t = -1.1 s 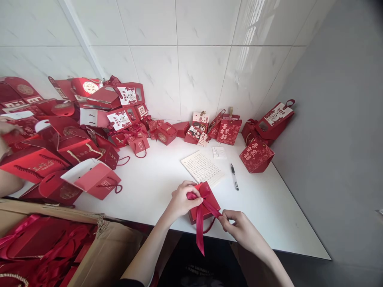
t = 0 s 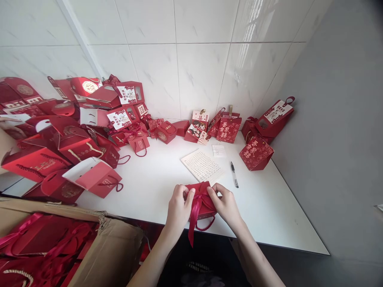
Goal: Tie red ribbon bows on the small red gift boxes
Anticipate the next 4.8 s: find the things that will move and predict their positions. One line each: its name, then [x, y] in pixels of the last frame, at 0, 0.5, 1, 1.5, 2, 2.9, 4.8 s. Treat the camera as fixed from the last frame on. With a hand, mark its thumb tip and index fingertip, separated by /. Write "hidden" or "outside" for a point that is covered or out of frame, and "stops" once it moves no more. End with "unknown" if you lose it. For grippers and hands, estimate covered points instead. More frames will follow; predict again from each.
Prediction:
small red gift box with ribbon bow: [200, 201] [200, 201] [201, 200] [202, 199] [203, 196] [211, 199] outside
left hand: [192, 189]/[188, 198] [190, 187]/[186, 197] [196, 192]/[188, 195] [188, 197]/[189, 196] [198, 197]/[197, 201] [212, 221]/[198, 177] unknown
right hand: [208, 187]/[214, 198] [211, 188]/[212, 200] [212, 191]/[215, 187] [220, 207]/[214, 185] [205, 210]/[214, 176] [214, 215]/[225, 179] unknown

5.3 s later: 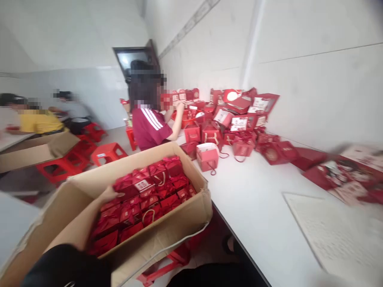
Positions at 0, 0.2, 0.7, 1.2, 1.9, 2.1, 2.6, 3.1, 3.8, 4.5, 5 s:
notepad with handwriting: [332, 238] [332, 238] [353, 237] [353, 242] [355, 244] stops
small red gift box with gold emblem and cord handles: [278, 151] [278, 151] [278, 151] [278, 151] [278, 151] [278, 151] [278, 151] [278, 151] [278, 151] [287, 155] [294, 161]
right hand: [291, 256]/[296, 239] outside outside outside [360, 258]/[381, 282] [362, 259]/[382, 282] [361, 261]/[382, 284] outside outside outside outside

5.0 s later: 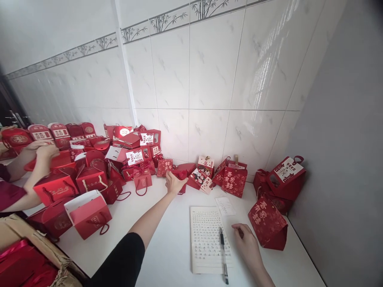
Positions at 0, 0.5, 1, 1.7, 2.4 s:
small red gift box with gold emblem and cord handles: [179, 181] [167, 197] [175, 251] stops
left hand: [185, 178]/[172, 171] [166, 198]/[155, 189] [135, 227]/[143, 230] [184, 260]/[191, 255] [201, 270]/[207, 277]
right hand: [236, 229]/[232, 228] [236, 230]/[232, 230] [229, 231]/[228, 234] [188, 253]/[197, 258] [201, 262]/[212, 264]

